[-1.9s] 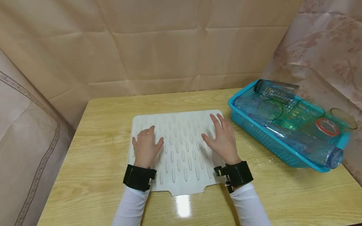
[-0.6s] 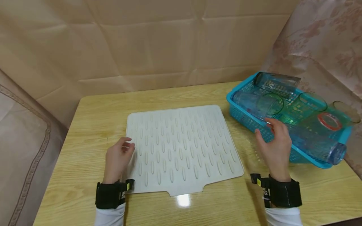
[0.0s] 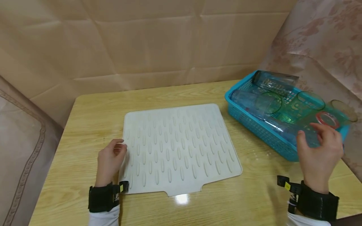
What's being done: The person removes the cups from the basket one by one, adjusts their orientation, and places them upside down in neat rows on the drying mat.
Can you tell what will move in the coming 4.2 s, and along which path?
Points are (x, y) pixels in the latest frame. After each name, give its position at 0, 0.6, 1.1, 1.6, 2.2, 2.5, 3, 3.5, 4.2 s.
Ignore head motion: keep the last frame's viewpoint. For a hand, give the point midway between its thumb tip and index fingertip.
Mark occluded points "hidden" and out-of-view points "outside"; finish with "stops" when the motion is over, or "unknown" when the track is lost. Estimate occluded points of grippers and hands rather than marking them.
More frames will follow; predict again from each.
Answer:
clear bluish ribbed glass: (310, 139) (310, 139) (313, 140) (312, 139) (313, 138) (316, 138) (317, 134) (318, 129) (309, 116)
right hand: (308, 128) (331, 132) (332, 137) (330, 137) (332, 133) (340, 130) (358, 124) outside (345, 99)

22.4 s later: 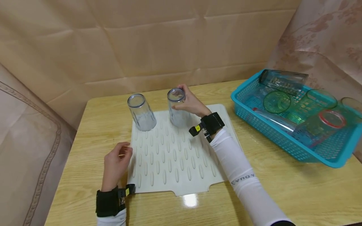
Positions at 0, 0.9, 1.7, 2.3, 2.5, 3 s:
left hand: (132, 146) (132, 147) (133, 147) (136, 146) (138, 146) (143, 145)
right hand: (175, 98) (176, 100) (178, 99) (190, 96) (195, 95) (212, 90)

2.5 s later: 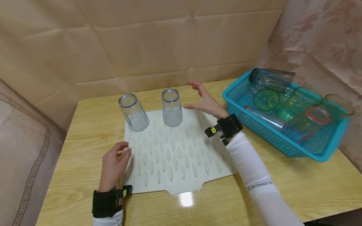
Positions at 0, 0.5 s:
right hand: (187, 94) (203, 89)

